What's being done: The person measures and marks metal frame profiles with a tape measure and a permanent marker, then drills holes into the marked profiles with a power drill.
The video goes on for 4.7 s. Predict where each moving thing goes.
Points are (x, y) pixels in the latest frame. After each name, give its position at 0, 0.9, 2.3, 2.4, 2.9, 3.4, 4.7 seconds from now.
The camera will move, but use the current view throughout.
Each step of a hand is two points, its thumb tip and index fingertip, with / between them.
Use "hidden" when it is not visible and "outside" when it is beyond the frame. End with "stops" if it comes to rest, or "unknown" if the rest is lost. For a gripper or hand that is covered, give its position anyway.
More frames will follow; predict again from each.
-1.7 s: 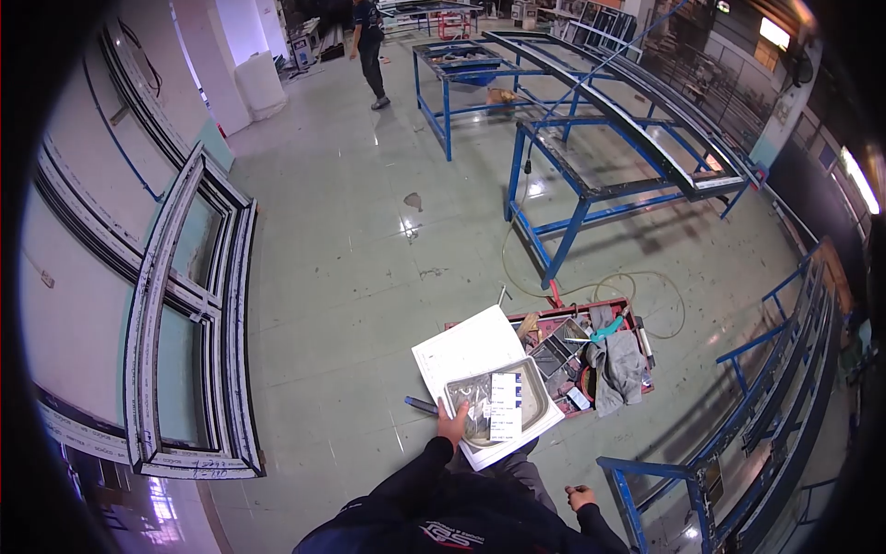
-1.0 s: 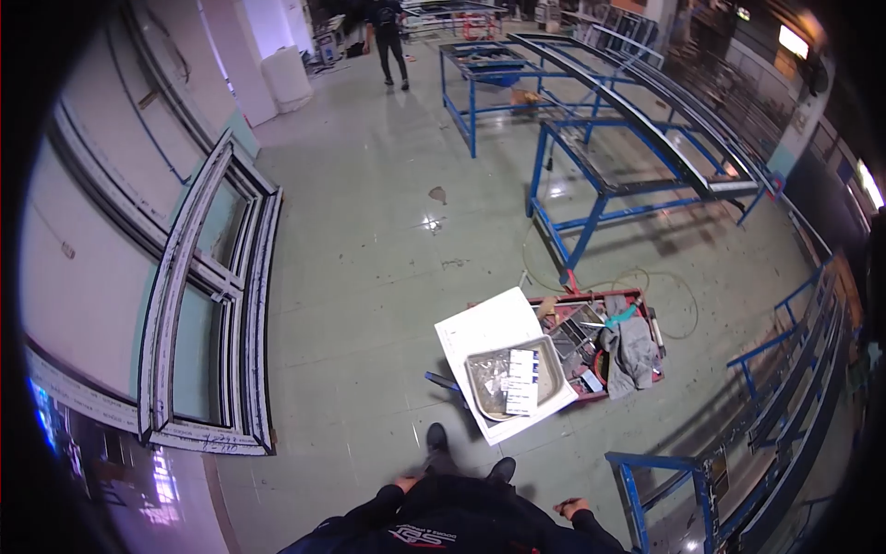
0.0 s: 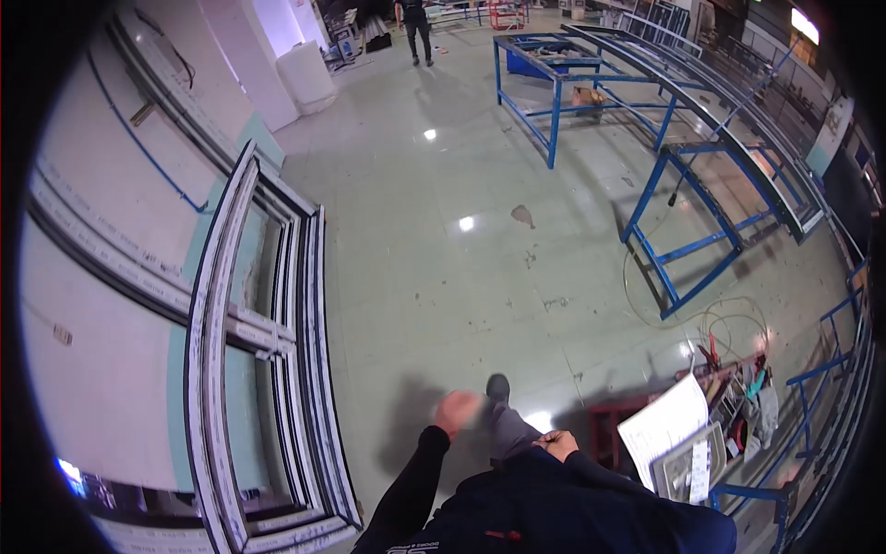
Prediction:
left hand: (473, 402)/(469, 403) (383, 196)/(384, 200) (437, 53)/(435, 57) (439, 58)/(436, 62) (441, 39)/(440, 41) (460, 31)/(459, 32) (483, 13)/(484, 14)
right hand: (535, 441)/(545, 447) (505, 199)/(518, 193) (473, 46)/(475, 49) (471, 34)/(472, 37) (485, 43)/(488, 46) (493, 17)/(495, 19) outside

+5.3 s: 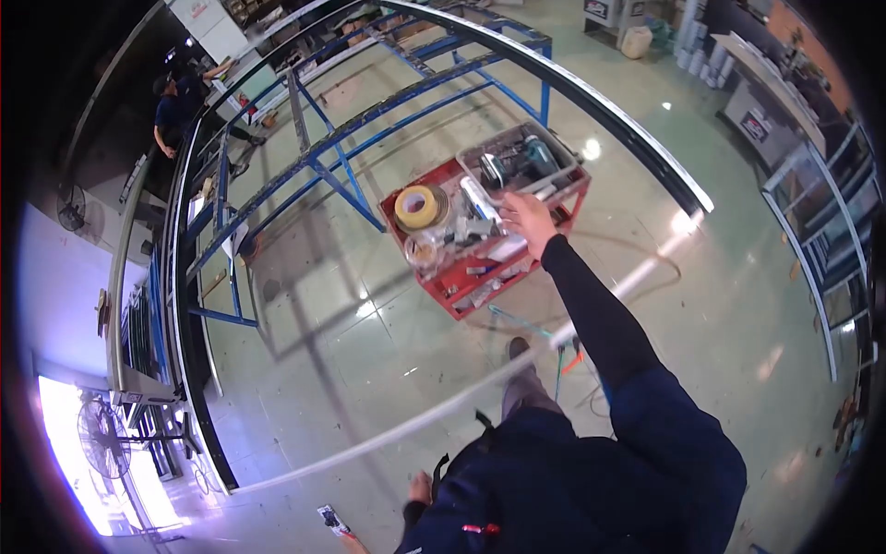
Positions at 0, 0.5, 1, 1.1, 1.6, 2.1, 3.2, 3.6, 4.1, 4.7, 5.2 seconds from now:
teal and black cordless drill: (526, 157) (524, 163) (476, 143) (438, 187) outside outside (454, 533) (454, 537) (445, 376) (539, 239) (563, 246)
screwdriver bit: hidden hidden hidden hidden outside hidden hidden hidden (321, 345) hidden hidden
left hand: (428, 472)/(427, 474) (458, 457)/(465, 464) (298, 375)/(298, 370) (294, 309)/(294, 292) outside outside (365, 518)/(380, 520) (363, 522)/(377, 523) (324, 349)/(346, 349) (489, 168)/(487, 173) (496, 169)/(492, 168)
right hand: (509, 195)/(506, 197) (514, 155)/(514, 165) (479, 127)/(467, 143) (444, 175)/(432, 202) outside/(387, 553) outside (466, 534)/(446, 523) (465, 541)/(442, 524) (451, 375)/(433, 356) (528, 245)/(526, 244) (551, 250)/(548, 255)

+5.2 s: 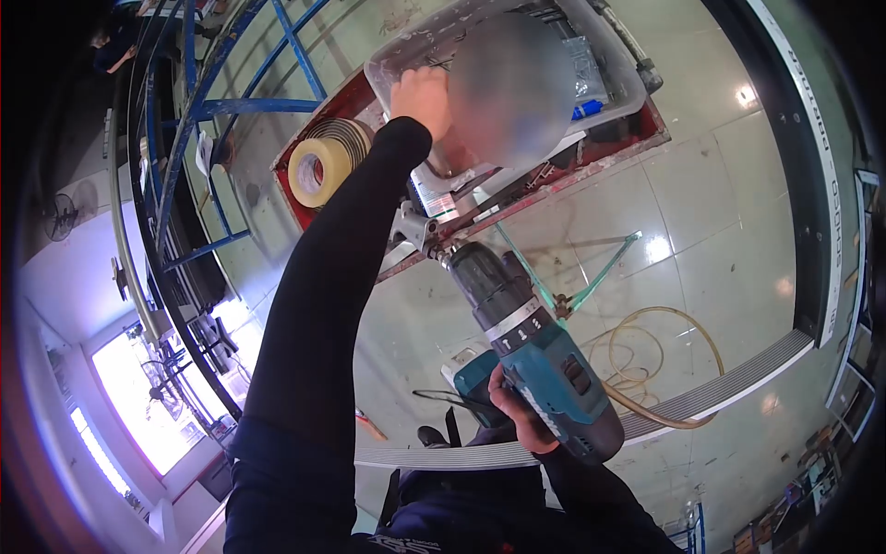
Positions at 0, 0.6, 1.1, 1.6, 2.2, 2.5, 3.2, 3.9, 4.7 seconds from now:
teal and black cordless drill: (536, 363) (402, 541) outside outside outside outside outside outside outside
thin twist drill bit: hidden (194, 479) outside outside outside outside hidden hidden hidden
left hand: (446, 88)/(439, 85) (193, 481)/(206, 479) outside outside outside outside (470, 549)/(471, 547) outside outside
right hand: (503, 379)/(501, 372) (405, 515)/(404, 498) outside outside outside outside outside outside/(428, 552) outside

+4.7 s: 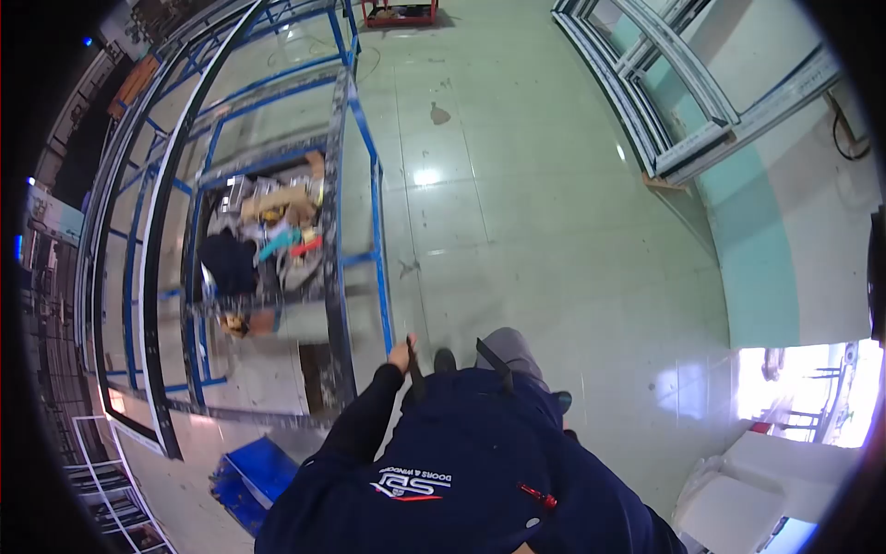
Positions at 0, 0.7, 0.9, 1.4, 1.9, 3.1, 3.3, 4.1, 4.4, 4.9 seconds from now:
teal and black cordless drill: (561, 403) (583, 125) (567, 88) (546, 22) outside outside outside outside outside outside
left hand: (415, 345)/(412, 353) (445, 152)/(438, 163) (434, 92)/(432, 101) (461, 3)/(460, 7) outside outside outside outside outside outside
right hand: (542, 419)/(550, 419) (578, 129)/(584, 133) (558, 91)/(563, 97) (534, 48)/(539, 55) outside outside outside outside outside outside

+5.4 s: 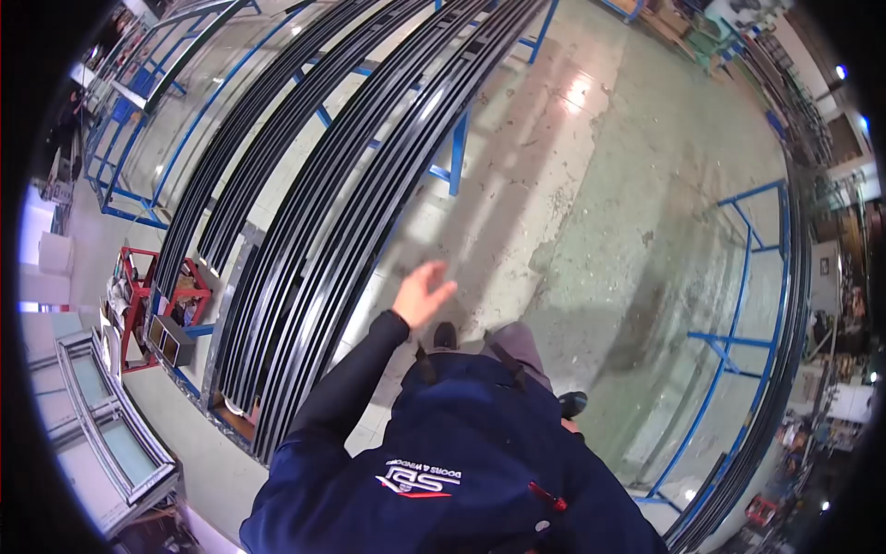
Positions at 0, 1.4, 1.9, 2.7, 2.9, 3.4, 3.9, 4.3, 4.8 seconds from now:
teal and black cordless drill: (570, 404) (577, 104) (551, 73) (550, 53) (549, 53) (548, 53) (549, 56) (549, 59) (564, 90)
left hand: (450, 285)/(439, 266) (451, 71)/(429, 71) (467, 60)/(442, 56) (480, 40)/(461, 37) (481, 40)/(461, 38) (502, 0)/(488, 3) outside outside (471, 66)/(468, 77)
right hand: (553, 420)/(556, 417) (578, 116)/(577, 113) (543, 80)/(542, 78) (528, 66)/(529, 65) (526, 64)/(526, 63) (520, 58)/(521, 57) (511, 52)/(514, 50) (516, 49)/(520, 46) (564, 95)/(570, 94)

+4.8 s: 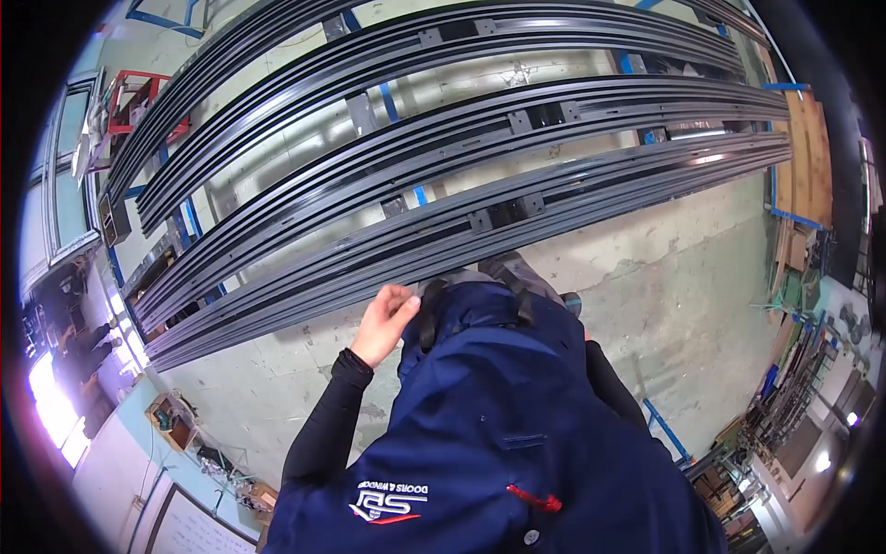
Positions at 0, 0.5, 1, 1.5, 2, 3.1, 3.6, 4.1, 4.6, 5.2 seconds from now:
teal and black cordless drill: (572, 305) (707, 367) (605, 214) (576, 234) (554, 219) (566, 219) (549, 217) (548, 216) (537, 218) (538, 218)
left hand: (415, 303)/(412, 296) (523, 340)/(521, 278) (664, 280)/(663, 203) (624, 274)/(596, 206) (593, 252)/(562, 192) unknown
right hand: (561, 314)/(573, 312) (689, 352)/(690, 344) (653, 278)/(612, 214) (611, 267)/(576, 230) (583, 243)/(551, 199) (575, 239)/(545, 191) (573, 233)/(543, 190) (575, 238)/(543, 196) (565, 234)/(537, 196) (570, 240)/(533, 194)

